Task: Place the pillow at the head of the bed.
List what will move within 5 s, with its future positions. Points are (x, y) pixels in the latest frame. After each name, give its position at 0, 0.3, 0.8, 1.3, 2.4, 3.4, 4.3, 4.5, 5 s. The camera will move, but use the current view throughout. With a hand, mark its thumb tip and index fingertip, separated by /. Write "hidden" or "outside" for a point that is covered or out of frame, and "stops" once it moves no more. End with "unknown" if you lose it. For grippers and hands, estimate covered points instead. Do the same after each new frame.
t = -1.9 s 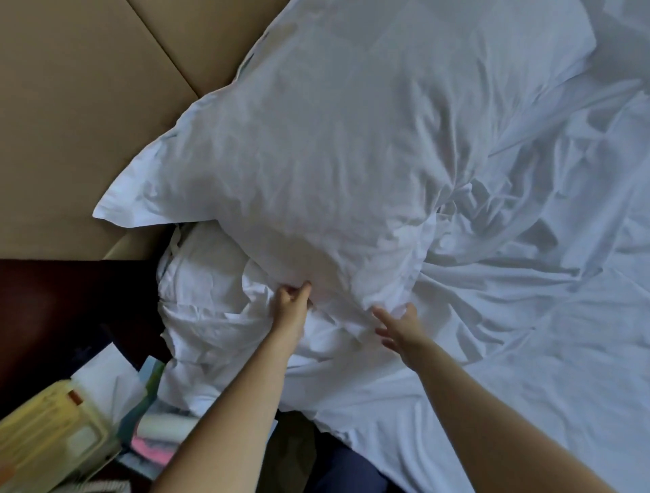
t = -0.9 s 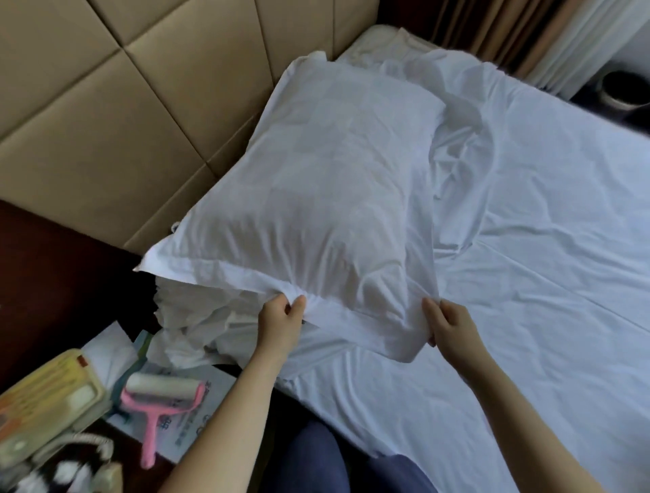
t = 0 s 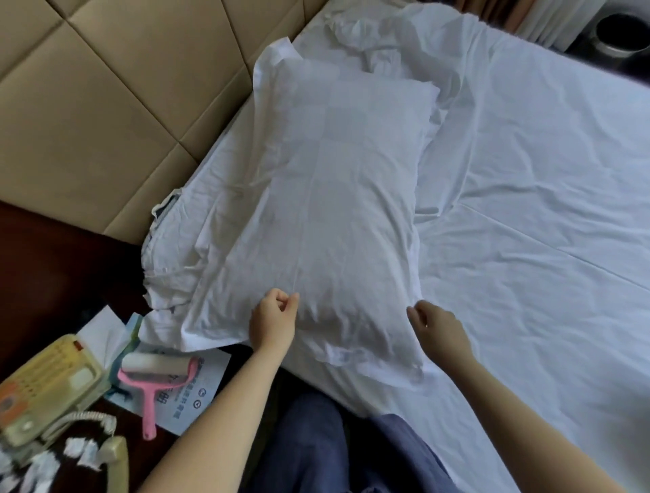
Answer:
white checkered pillow: (330, 208) (332, 199) (325, 194) (324, 177) (503, 412) outside outside hidden hidden
left hand: (293, 292)/(289, 309) (265, 222)/(246, 219) (276, 202)/(235, 195) (278, 167)/(255, 162) (352, 326)/(336, 327) outside unknown
right hand: (412, 307)/(425, 327) (374, 231)/(393, 219) (356, 206)/(410, 194) (371, 185)/(409, 176) outside outside unknown

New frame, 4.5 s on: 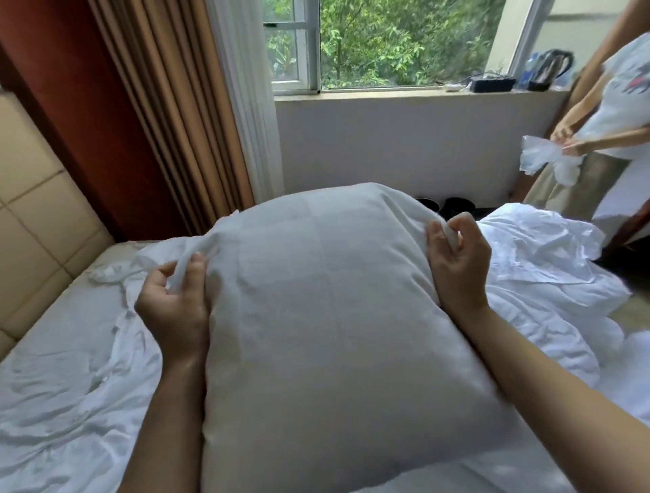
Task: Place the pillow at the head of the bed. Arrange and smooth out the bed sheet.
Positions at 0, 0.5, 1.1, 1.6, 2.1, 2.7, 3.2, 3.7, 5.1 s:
white checkered pillow: (325, 310) (449, 256) (609, 257) (561, 298) (568, 312) (568, 312) (568, 312) hidden hidden
left hand: (192, 249)/(190, 258) (364, 171)/(364, 182) (552, 186)/(548, 193) (522, 298)/(506, 297) (541, 342)/(516, 316) (442, 480)/(424, 479) outside outside outside
right hand: (435, 222)/(451, 245) (571, 187)/(577, 206) outside (644, 308)/(649, 318) (649, 335)/(644, 342) (477, 451)/(477, 452) outside (162, 465)/(173, 461) (2, 459)/(24, 455)

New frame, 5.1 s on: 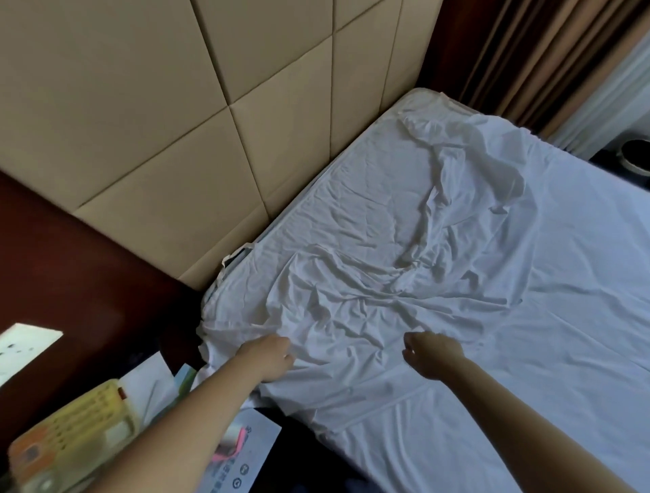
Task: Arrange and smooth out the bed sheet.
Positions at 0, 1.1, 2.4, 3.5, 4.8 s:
white bed sheet: (508, 310) (508, 310) (386, 309) (379, 322) (396, 320)
left hand: (293, 350)/(281, 354) (305, 308)/(280, 284) (235, 260)/(220, 253) (201, 269)/(205, 269) (264, 270)/(246, 242)
right hand: (406, 345)/(412, 347) (368, 295)/(378, 284) (302, 244)/(295, 221) (270, 250)/(274, 255) (306, 266)/(308, 258)

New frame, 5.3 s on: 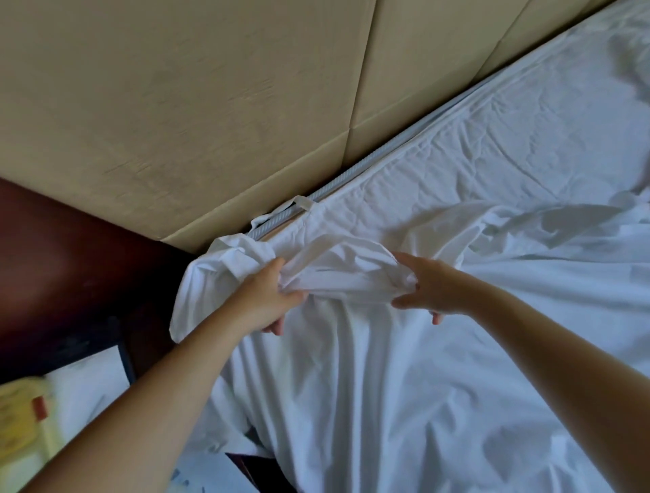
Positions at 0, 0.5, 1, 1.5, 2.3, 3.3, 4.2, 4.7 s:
white bed sheet: (457, 361) (448, 359) (430, 337) (414, 303) (389, 302) (410, 305) (400, 307) (387, 308)
left hand: (303, 289)/(293, 271) (259, 275)/(250, 260) (228, 250)/(230, 237) (245, 231)/(237, 226) (270, 254)/(259, 211) (236, 275)/(229, 289) (216, 285)/(213, 291) (212, 316)/(200, 321)
right hand: (395, 303)/(386, 254) (377, 255)/(384, 262) (353, 239)/(359, 191) (352, 171)/(342, 169) (319, 189)/(317, 187) (310, 261)/(328, 223) (268, 293)/(275, 250) (253, 306)/(260, 260)

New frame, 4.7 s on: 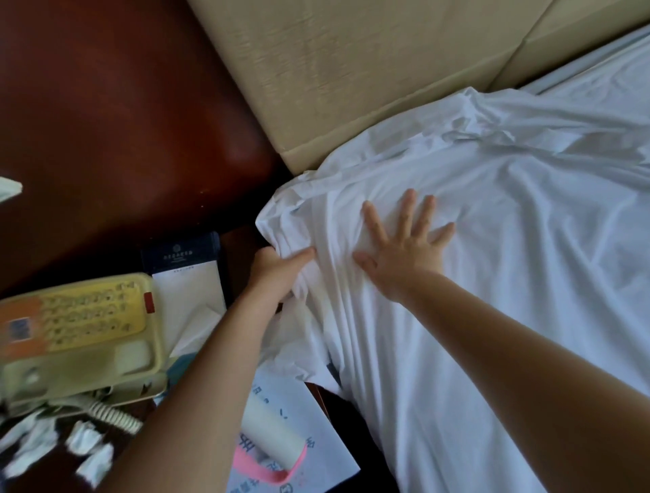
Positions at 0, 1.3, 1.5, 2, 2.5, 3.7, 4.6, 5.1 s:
white bed sheet: (518, 274) (516, 279) (522, 276) (526, 279) (509, 276) (479, 258) (508, 203) (470, 231)
left hand: (311, 248)/(295, 253) (280, 216)/(277, 203) (304, 205)/(298, 208) (302, 298)/(277, 283) (306, 265)/(312, 268) (364, 195)/(343, 163) (337, 216)/(331, 185) (353, 179)/(332, 197)
right hand: (357, 246)/(370, 198) (355, 246)/(372, 199) (356, 246)/(372, 201) (354, 245)/(371, 198) (354, 247)/(370, 199) (393, 183)/(380, 160) (402, 201)/(392, 172) (370, 170)/(377, 161)

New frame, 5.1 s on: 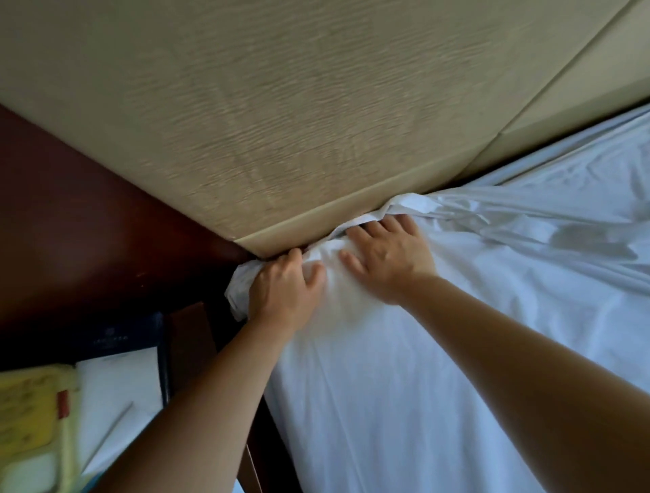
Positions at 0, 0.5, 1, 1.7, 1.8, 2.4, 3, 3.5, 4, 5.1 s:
white bed sheet: (447, 376) (419, 356) (446, 347) (600, 431) (600, 431) outside outside outside outside outside
left hand: (321, 258)/(299, 270) (310, 236)/(301, 254) (274, 273)/(272, 264) (301, 309)/(281, 277) (337, 316)/(321, 278) (557, 248)/(570, 175) (589, 185)/(602, 190) (576, 172)/(574, 134) (560, 160)/(580, 132) (505, 176)/(474, 186)
right hand: (339, 248)/(350, 234) (333, 227)/(357, 237) (321, 275)/(318, 250) (380, 300)/(376, 267) (428, 322)/(422, 284) outside outside (649, 157)/outside (611, 158)/(645, 103) (554, 184)/(538, 162)

